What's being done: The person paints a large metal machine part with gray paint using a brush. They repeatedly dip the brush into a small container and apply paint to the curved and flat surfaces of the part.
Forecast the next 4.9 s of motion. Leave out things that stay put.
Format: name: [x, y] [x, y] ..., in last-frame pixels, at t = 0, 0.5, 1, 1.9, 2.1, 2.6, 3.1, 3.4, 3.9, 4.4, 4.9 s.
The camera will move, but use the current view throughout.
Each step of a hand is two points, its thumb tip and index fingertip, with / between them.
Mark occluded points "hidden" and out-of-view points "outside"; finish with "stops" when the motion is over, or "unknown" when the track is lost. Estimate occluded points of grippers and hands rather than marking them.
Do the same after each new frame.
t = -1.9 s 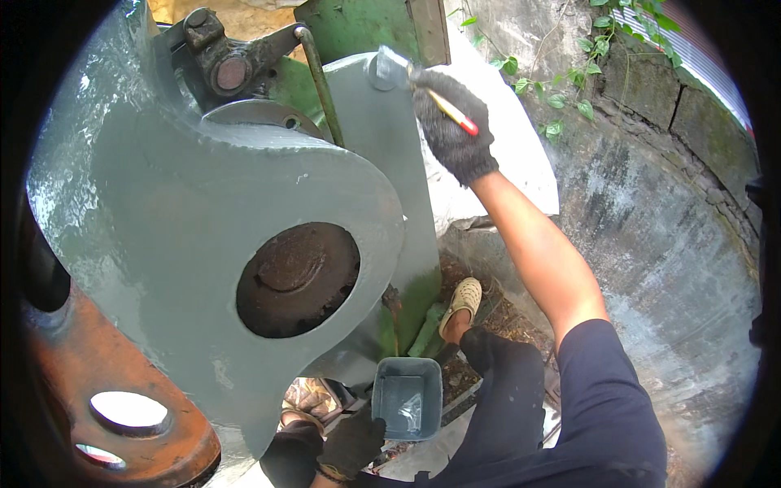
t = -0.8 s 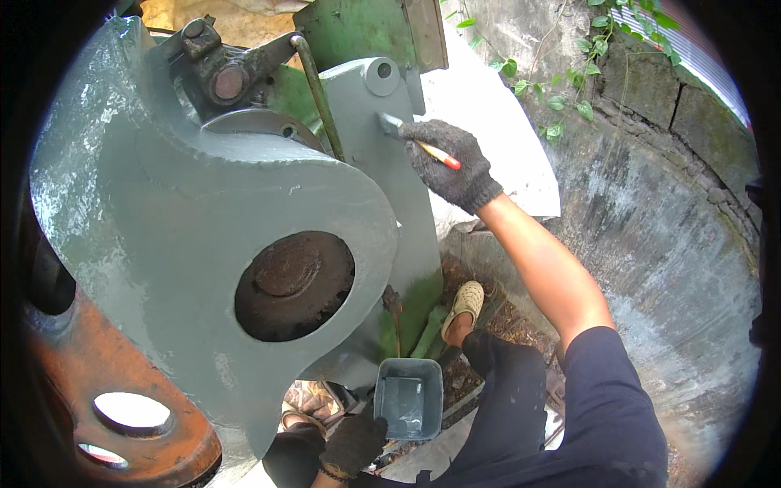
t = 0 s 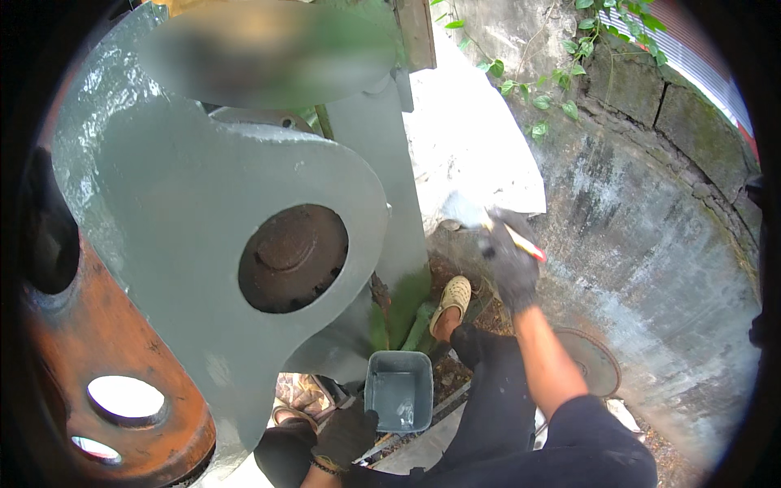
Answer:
paintbrush with red-tipped handle: [494, 227] [457, 363] [409, 372] [423, 354] [417, 359] [417, 356] [463, 327] [468, 233] [365, 107] [364, 102] [363, 146]
small gray paint container: [399, 392] [402, 392] [403, 399] [406, 393] [404, 396] [403, 397] [387, 397] [384, 397] [388, 391] stops
right hand: [486, 229]/[484, 220] [449, 357]/[447, 359] [396, 377]/[412, 371] [413, 349]/[416, 339] [409, 358]/[408, 344] [422, 356]/[417, 353] [485, 312]/[472, 316] [475, 239]/[465, 228] [355, 117]/[363, 100] [349, 103]/[359, 98] [352, 150]/[353, 132]

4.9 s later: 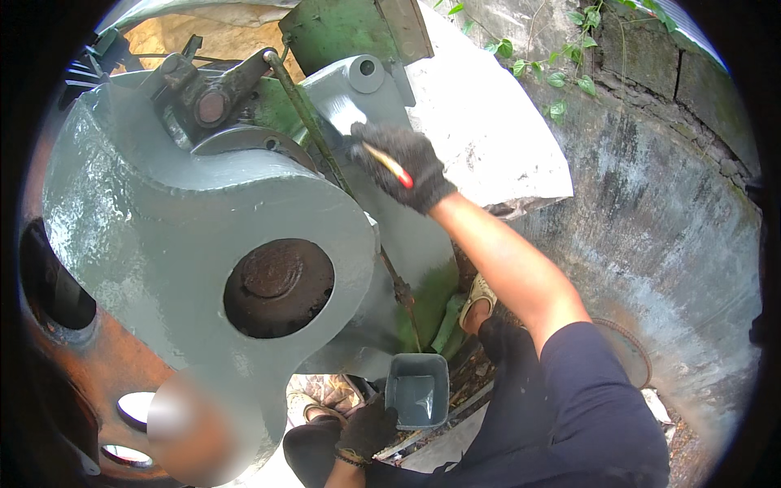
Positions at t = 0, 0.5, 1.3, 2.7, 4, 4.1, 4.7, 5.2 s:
paintbrush with red-tipped handle: [369, 148] [388, 136] [416, 125] [430, 123] [437, 236] [454, 269] [410, 145] [447, 288]
right hand: [357, 153]/[356, 134] [381, 152]/[381, 130] [405, 133]/[404, 115] [415, 130]/[414, 117] [434, 242]/[432, 226] [449, 270]/[448, 258] [398, 156]/[396, 137] [442, 286]/[439, 276]

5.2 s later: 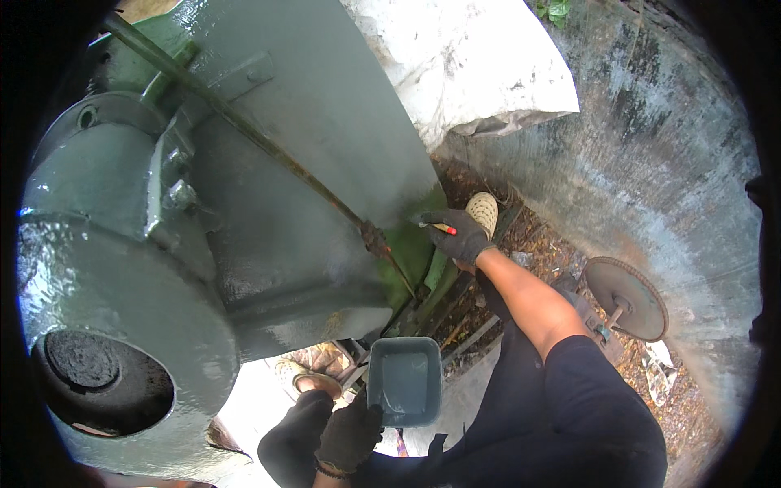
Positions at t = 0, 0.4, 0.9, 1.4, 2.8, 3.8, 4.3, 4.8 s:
paintbrush with red-tipped handle: [433, 224] [378, 25] [448, 213] [499, 293] [422, 373] [450, 344] [437, 318] [396, 55]
small gray paint container: [404, 382] [401, 378] [400, 381] [400, 371] [406, 395] [398, 383] [383, 364] [382, 348]
left hand: [380, 404]/[373, 386] [374, 407]/[368, 399] [378, 408]/[372, 401] [373, 404]/[372, 395] [386, 418]/[378, 405] [370, 412]/[368, 399] [372, 414]/[365, 401] [374, 408]/[364, 393]
right hand: [427, 224]/[422, 210] [359, 47]/[357, 37] [446, 212]/[441, 196] [509, 283]/[492, 284] [422, 383]/[423, 368] [457, 345]/[447, 330] [456, 301]/[443, 304] [417, 50]/[394, 43]

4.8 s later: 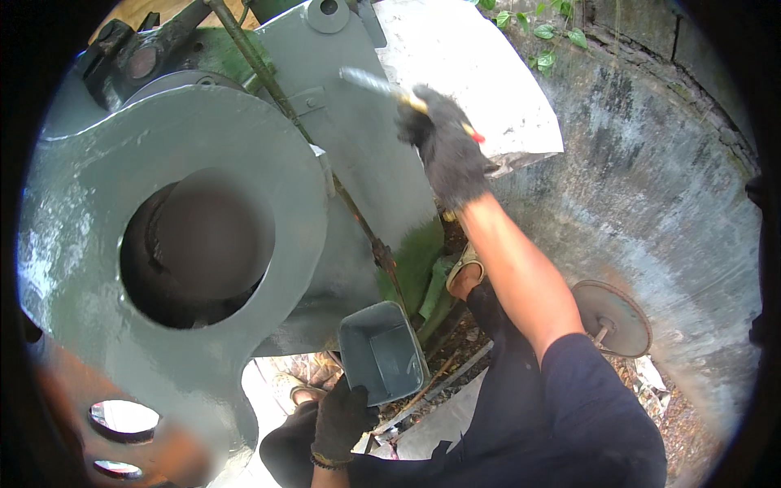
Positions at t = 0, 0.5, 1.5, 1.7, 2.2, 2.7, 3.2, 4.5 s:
paintbrush with red-tipped handle: [412, 102] [431, 214] [437, 200] [452, 208] [397, 105] [455, 218] [406, 68] [396, 134]
small gray paint container: [382, 354] [379, 366] [376, 377] [381, 374] [376, 378] [382, 375] [381, 373] [378, 381]
left hand: [373, 411]/[364, 396] [370, 417]/[362, 409] [360, 408]/[362, 413] [365, 411]/[365, 414] [362, 413]/[362, 414] [371, 410]/[370, 412] [370, 408]/[368, 408] [365, 418]/[364, 413]
right hand: [428, 100]/[411, 93] [427, 216]/[424, 209] [439, 207]/[439, 196] [440, 206]/[442, 200] [402, 116]/[403, 95] [451, 218]/[451, 212] [404, 75]/[399, 63] [401, 144]/[395, 135]

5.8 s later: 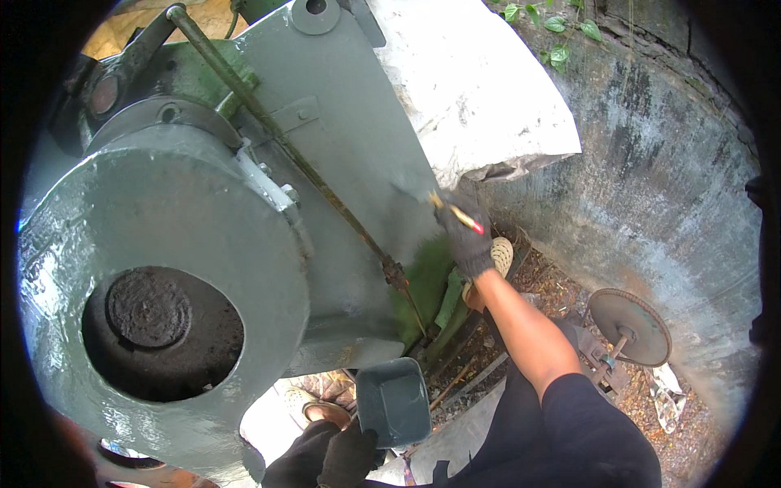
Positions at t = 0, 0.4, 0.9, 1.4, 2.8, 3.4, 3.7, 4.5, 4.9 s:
paintbrush with red-tipped handle: [439, 204] [397, 86] [411, 144] [381, 43] [371, 8] [363, 41] [373, 36] [363, 63] [323, 85]
small gray paint container: [393, 403] [392, 400] [394, 400] [396, 397] [404, 396] stops
left hand: [359, 424]/[373, 432] [359, 420]/[372, 426] [362, 416]/[381, 425] [355, 415]/[369, 426] [376, 422]/[369, 409] [372, 421]/[368, 409] [371, 423]/[368, 411] [370, 419]/[368, 410] [382, 433]/[379, 425]
right hand: [437, 206]/[436, 195] [401, 99]/[405, 80] [413, 150]/[414, 132] [382, 56]/[390, 40] [367, 22]/[381, 7] [369, 53]/[370, 33] [372, 51]/[372, 28] [362, 73]/[359, 48] [321, 98]/[318, 71]

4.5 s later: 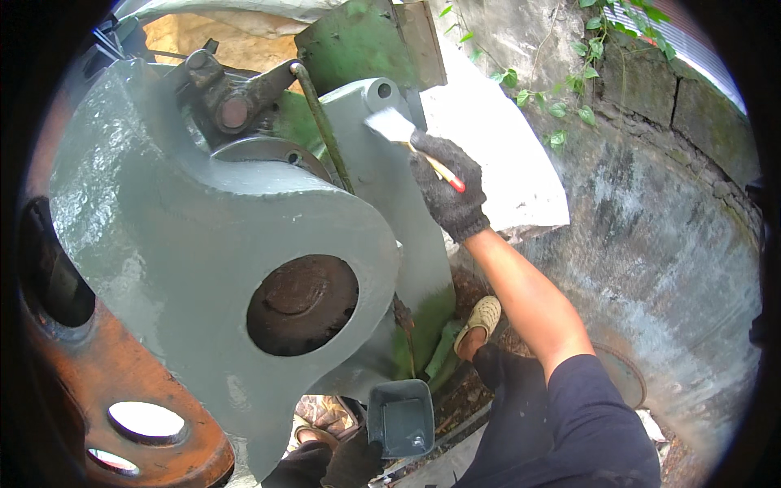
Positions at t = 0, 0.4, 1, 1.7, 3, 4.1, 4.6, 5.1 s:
paintbrush with red-tipped handle: [415, 149] [384, 159] [383, 204] [377, 155] [383, 174] [408, 166] [372, 153] [358, 148]
left hand: [365, 441]/[363, 433] [376, 453]/[373, 446] [376, 446]/[376, 438] [384, 458]/[381, 437] [383, 451]/[379, 441] [384, 461]/[379, 452] [382, 457]/[378, 440] [383, 457]/[382, 445]
right hand: [413, 156]/[414, 137] [381, 168]/[381, 146] [376, 204]/[374, 183] [388, 152]/[370, 147] [386, 177]/[374, 162] [406, 167]/[397, 154] [379, 151]/[370, 151] [387, 142]/[407, 129]

